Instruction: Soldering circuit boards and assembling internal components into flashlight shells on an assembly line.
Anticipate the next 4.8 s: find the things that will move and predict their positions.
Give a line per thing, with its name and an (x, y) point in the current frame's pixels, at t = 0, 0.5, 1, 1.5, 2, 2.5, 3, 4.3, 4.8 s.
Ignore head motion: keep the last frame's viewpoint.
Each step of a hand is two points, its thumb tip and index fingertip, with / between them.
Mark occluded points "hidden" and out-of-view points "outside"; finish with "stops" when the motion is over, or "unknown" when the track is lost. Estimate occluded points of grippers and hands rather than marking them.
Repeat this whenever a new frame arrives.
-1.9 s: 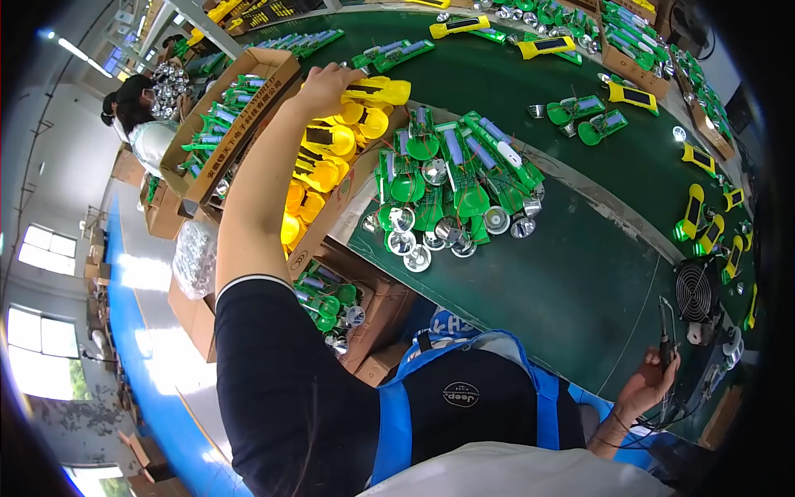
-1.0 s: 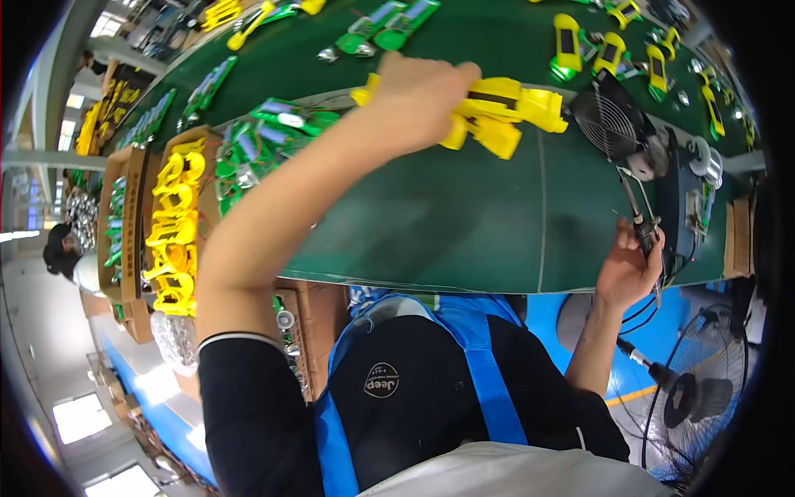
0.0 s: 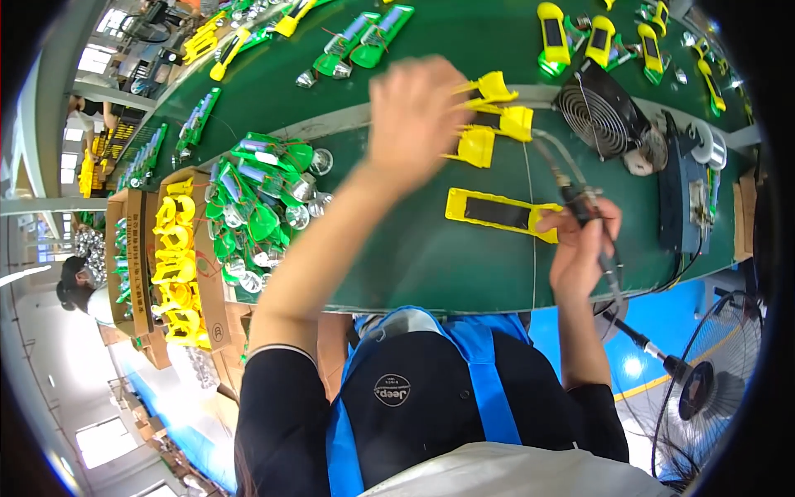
soldering iron: (579, 203) (534, 156) (591, 181) (589, 257) (568, 258) (564, 259) (562, 262) (572, 214) (557, 208)
yellow flashlight shell with solar panel: (502, 214) (476, 182) (476, 175) (476, 175) (476, 175) (476, 175) (476, 175) (503, 209) (499, 208)
yellow flashlight shell with solar panel: (470, 91) (443, 97) (443, 97) hidden hidden hidden hidden hidden hidden
green flashlight body with circuit board: (383, 35) (387, 47) (447, 221) (479, 222) (469, 223) (469, 226) hidden (452, 244) (452, 244)
left hand: (463, 116)/(459, 90) (390, 45)/(389, 18) (433, 236)/(417, 198) (482, 238)/(489, 223) (473, 233)/(477, 226) (472, 233)/(473, 228) unknown
right hand: (598, 223)/(588, 199) (545, 169)/(539, 150) (608, 218)/(608, 185) (607, 262)/(595, 253) (571, 253)/(572, 249) (568, 256)/(570, 248) (565, 260)/(568, 250) (567, 230)/(582, 207) (558, 200)/(556, 200)

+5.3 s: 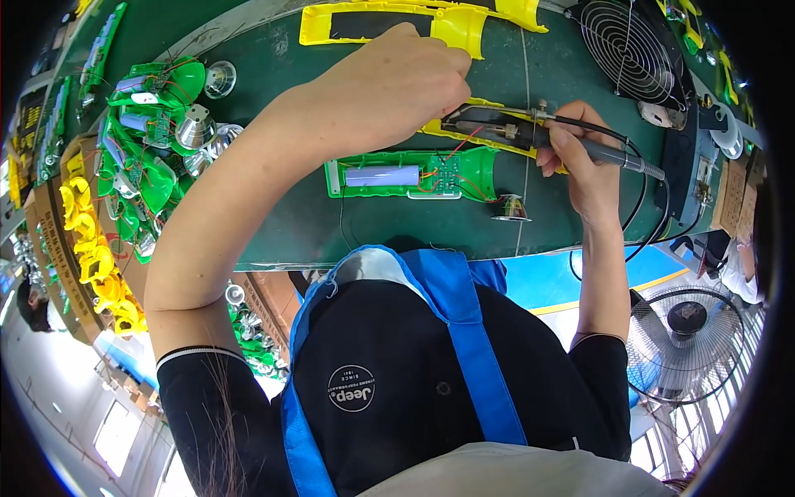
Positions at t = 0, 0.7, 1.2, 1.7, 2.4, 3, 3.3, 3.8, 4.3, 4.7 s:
soldering iron: (559, 139) (569, 141) (585, 146) (578, 106) (590, 155) (593, 162) (603, 156) (612, 177) (604, 171) (581, 175)
yellow flashlight shell with solar panel: (484, 125) (488, 127) (493, 124) (497, 129) (470, 129) (465, 128) (467, 129) (474, 126) stops
green flashlight body with circuit board: (411, 175) (411, 175) (411, 175) (411, 175) (411, 175) (411, 175) (411, 175) (411, 175) (443, 173) (447, 176)
left hand: (441, 108)/(433, 107) (436, 105)/(428, 104) (436, 105)/(433, 105) (493, 155)/(496, 154) (479, 128)/(475, 129) (480, 131)/(473, 130) (481, 128)/(474, 128) (368, 128)/(406, 108) (433, 175)/(441, 171) (437, 181)/(450, 178)
right hand: (552, 127)/(549, 125) (585, 142)/(574, 134) (604, 159)/(593, 141) (592, 122)/(586, 96) (595, 143)/(587, 142) (602, 156)/(592, 149) (618, 157)/(604, 150) (637, 186)/(621, 169) (625, 180)/(608, 165) (599, 166)/(582, 165)

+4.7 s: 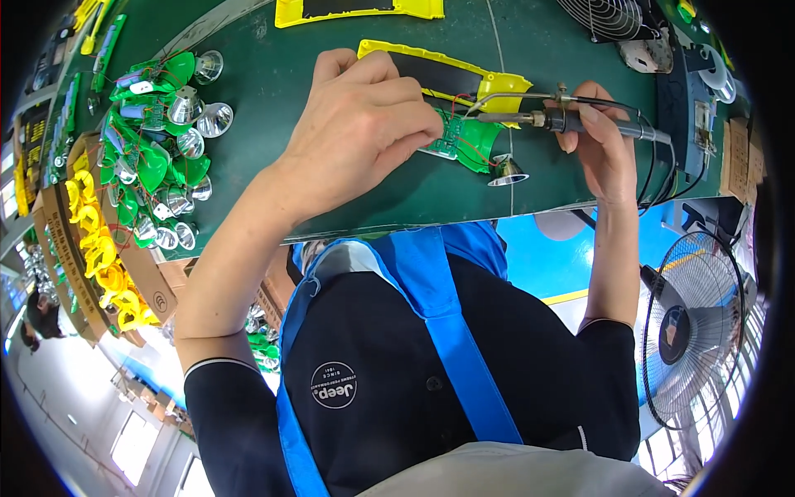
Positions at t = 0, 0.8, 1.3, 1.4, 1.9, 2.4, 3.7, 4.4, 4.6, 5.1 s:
soldering iron: (569, 121) (546, 130) (562, 133) (563, 130) (602, 51) (558, 77) (556, 53) (569, 151) (551, 154) (540, 157)
yellow flashlight shell with solar panel: (443, 78) (443, 78) (443, 78) (443, 78) (441, 91) outside hidden hidden hidden hidden
yellow flashlight shell with solar panel: (358, 6) (358, 6) (358, 6) (358, 6) (358, 6) (441, 47) (423, 23) (413, 32) stops
green flashlight body with circuit board: (425, 130) (431, 137) (427, 136) (428, 135) (424, 131) (329, 6) hidden hidden hidden hidden
green flashlight body with circuit board: hidden hidden hidden hidden hidden outside (421, 102) (416, 112) stops
left hand: (415, 136)/(427, 129) (418, 130)/(414, 134) (409, 135)/(413, 134) (410, 130)/(412, 131) (406, 90)/(418, 60) (274, 58)/(227, 34) (393, 125)/(369, 75) (434, 115)/(441, 109) (424, 120)/(427, 115) (423, 118)/(424, 110)
right hand: (585, 107)/(569, 112) (552, 118)/(549, 113) (583, 121)/(567, 116) (587, 121)/(569, 114) (595, 73)/(612, 37) (533, 75)/(559, 54) (516, 30)/outside (590, 151)/(576, 144) (567, 153)/(562, 146) (550, 155)/(549, 147)

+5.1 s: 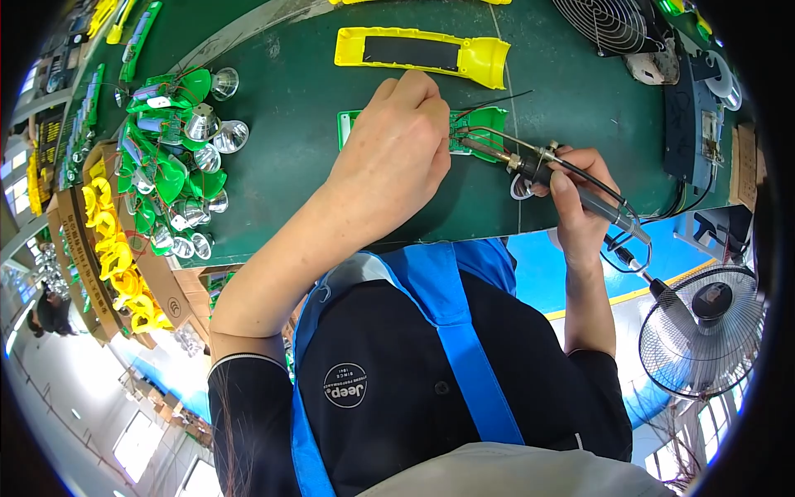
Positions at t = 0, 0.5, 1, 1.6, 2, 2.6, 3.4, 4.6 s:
soldering iron: (547, 175) (556, 173) (568, 138) (558, 82) (544, 118) (544, 111) (552, 113) (572, 79)
yellow flashlight shell with solar panel: (420, 53) (420, 53) (420, 53) (420, 53) (469, 96) (467, 103) (470, 104) (478, 99)
green flashlight body with circuit board: (422, 132) (420, 133) (421, 132) (401, 156) stops
left hand: (432, 138)/(433, 131) (432, 135)/(431, 130) (430, 136)/(430, 131) (462, 106)/(460, 101) (396, 110)/(397, 108) (414, 86)/(412, 85) (408, 88)/(411, 86) (436, 138)/(439, 134)
right hand: (556, 173)/(556, 164) (573, 173)/(568, 160) (577, 157)/(581, 129) (538, 95)/(566, 60) (534, 126)/(544, 104) (541, 99)/(537, 99) (562, 112)/(553, 106) (584, 99)/(587, 79)

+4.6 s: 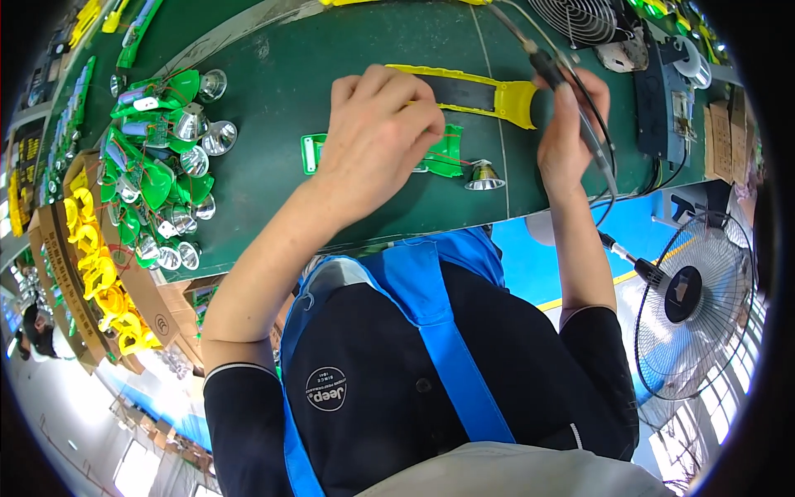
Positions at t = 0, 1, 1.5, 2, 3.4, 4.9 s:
soldering iron: (550, 72) (552, 110) (552, 113) (572, 115) (555, 131) (590, 104)
yellow flashlight shell with solar panel: (462, 94) (435, 108) (433, 107) (434, 107) (439, 99) (439, 99)
green flashlight body with circuit board: (383, 152) (383, 152) (383, 152) (383, 152) (414, 146) (419, 144)
left hand: (426, 132)/(430, 127) (447, 109)/(441, 108) (446, 111)/(439, 113) (445, 111)/(440, 110) (406, 156)/(414, 151) (420, 79)/(405, 66)
right hand: (562, 89)/(565, 71) (562, 100)/(555, 99) (554, 106)/(552, 100) (595, 115)/(578, 107) (578, 124)/(559, 122) (611, 121)/(585, 97)

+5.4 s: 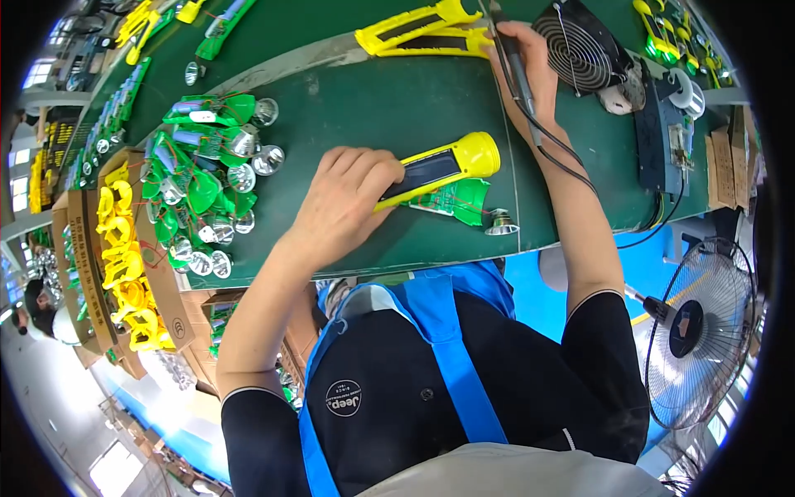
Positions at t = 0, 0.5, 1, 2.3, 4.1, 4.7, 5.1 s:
soldering iron: (515, 72) (533, 110) (513, 101) (563, 182) (549, 179) (545, 93) (504, 115)
yellow flashlight shell with solar panel: (432, 169) outside outside hidden hidden hidden hidden
yellow flashlight shell with solar panel: (435, 43) (459, 94) (446, 100) (435, 84) (435, 84) (435, 84) (445, 97)
green flashlight body with circuit board: (420, 196) outside outside hidden hidden hidden hidden
green flashlight body with circuit board: (225, 26) (225, 26) (242, 16) (441, 158) (444, 156) (400, 179) (400, 179)
left hand: (389, 206)/(395, 175) outside (246, 19)/outside (450, 174)/(455, 160) (440, 166)/(437, 164) (471, 149)/(458, 144) (414, 116)/(409, 112)
right hand: (488, 52)/(506, 28) (516, 112)/(527, 89) (498, 115)/(511, 87) (584, 186)/(568, 179) (564, 186)/(559, 176) (542, 102)/(550, 79) (481, 104)/(483, 81)

